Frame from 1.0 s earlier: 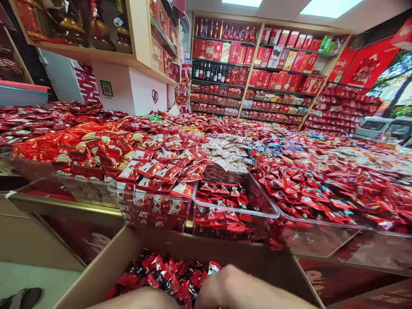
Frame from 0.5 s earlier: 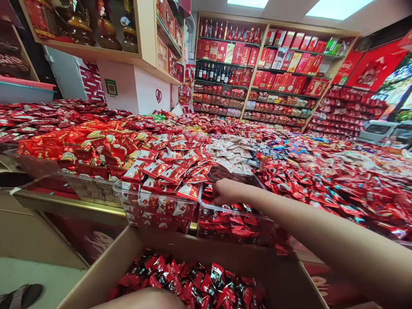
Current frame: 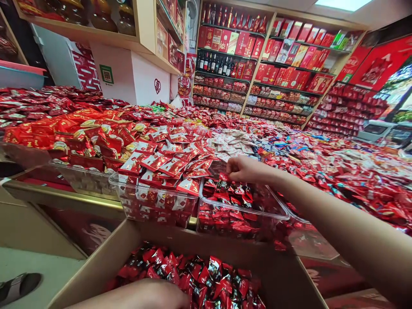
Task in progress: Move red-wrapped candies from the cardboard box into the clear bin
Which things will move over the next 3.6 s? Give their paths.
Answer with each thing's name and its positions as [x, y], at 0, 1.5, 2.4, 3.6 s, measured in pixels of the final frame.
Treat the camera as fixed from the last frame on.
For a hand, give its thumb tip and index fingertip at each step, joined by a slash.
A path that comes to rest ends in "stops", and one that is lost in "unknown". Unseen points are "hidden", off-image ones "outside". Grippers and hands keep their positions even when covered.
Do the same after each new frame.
red and black wrapped candy: hidden [197, 270] [203, 274] [209, 289]
right hand: [230, 179]/[227, 177] [220, 213]/[215, 202] [211, 208]/[213, 201] [214, 298]/[211, 293]

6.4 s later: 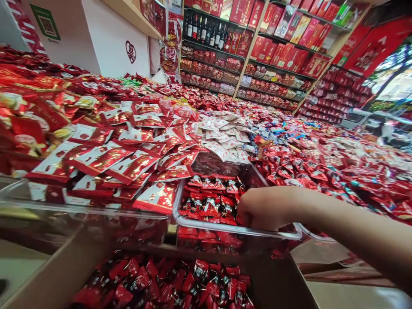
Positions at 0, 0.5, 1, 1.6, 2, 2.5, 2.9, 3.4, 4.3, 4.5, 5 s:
red and black wrapped candy: hidden hidden outside [186, 300] [190, 300] outside [182, 308] outside [214, 189] [216, 187] [215, 184]

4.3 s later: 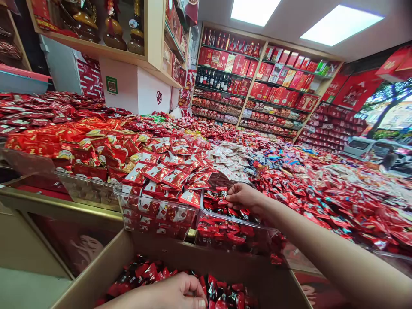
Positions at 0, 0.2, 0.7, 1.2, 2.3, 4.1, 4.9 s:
red and black wrapped candy: hidden hidden hidden [211, 297] [222, 276] hidden hidden
left hand: [206, 307]/[206, 308] [204, 308]/outside outside [208, 293]/[208, 283] [214, 292]/[205, 288] unknown
right hand: [226, 198]/[230, 195] [226, 196]/[229, 192] [226, 196]/[229, 197] [232, 188]/[235, 191] [228, 270]/[227, 262] [211, 216]/[208, 216] [213, 199]/[210, 198]

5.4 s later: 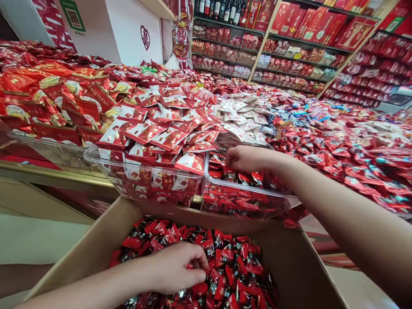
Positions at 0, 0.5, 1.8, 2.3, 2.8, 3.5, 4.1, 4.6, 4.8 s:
left hand: [203, 276]/[207, 271] [199, 278]/[205, 273] [204, 269]/[207, 264] [200, 277]/[206, 272] [201, 272]/[205, 267] [198, 266]/[206, 255] [200, 262]/[203, 255] [195, 269]/[203, 260] [196, 271]/[203, 263]
right hand: [236, 166]/[228, 167] [246, 168]/[241, 169] [245, 153]/[244, 153] [252, 162]/[248, 163] [249, 172]/[246, 170] [250, 158]/[250, 158] [245, 178]/[238, 172] [221, 142]/[218, 138] [218, 143]/[217, 140]

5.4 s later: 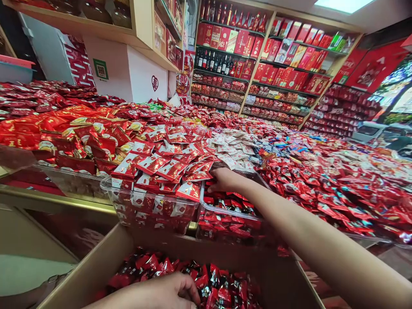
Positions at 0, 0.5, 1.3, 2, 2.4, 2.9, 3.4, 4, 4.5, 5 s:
red and black wrapped candy: hidden hidden hidden hidden hidden [219, 272] [212, 274] [211, 256] [207, 267] hidden
red and black wrapped candy: hidden hidden hidden hidden hidden hidden [182, 308] [184, 298] outside outside
right hand: [210, 192]/[212, 182] [219, 182]/[221, 178] [223, 192]/[231, 185] [214, 210]/[207, 202] [219, 194]/[218, 190] [223, 276]/[222, 277] [226, 282]/[217, 274] [219, 267]/[222, 263] [213, 308]/[204, 278] [256, 187]/[254, 190]

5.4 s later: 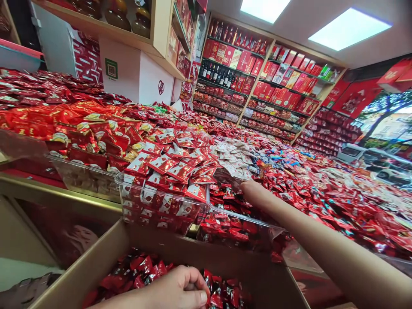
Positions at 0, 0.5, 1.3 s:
red and black wrapped candy: [189, 306] [190, 298] [213, 269]
left hand: [208, 299]/[207, 296] [201, 268]/[206, 280] [216, 281]/[215, 262]
right hand: [245, 191]/[241, 194] [246, 189]/[244, 194] [216, 261]/[216, 268]

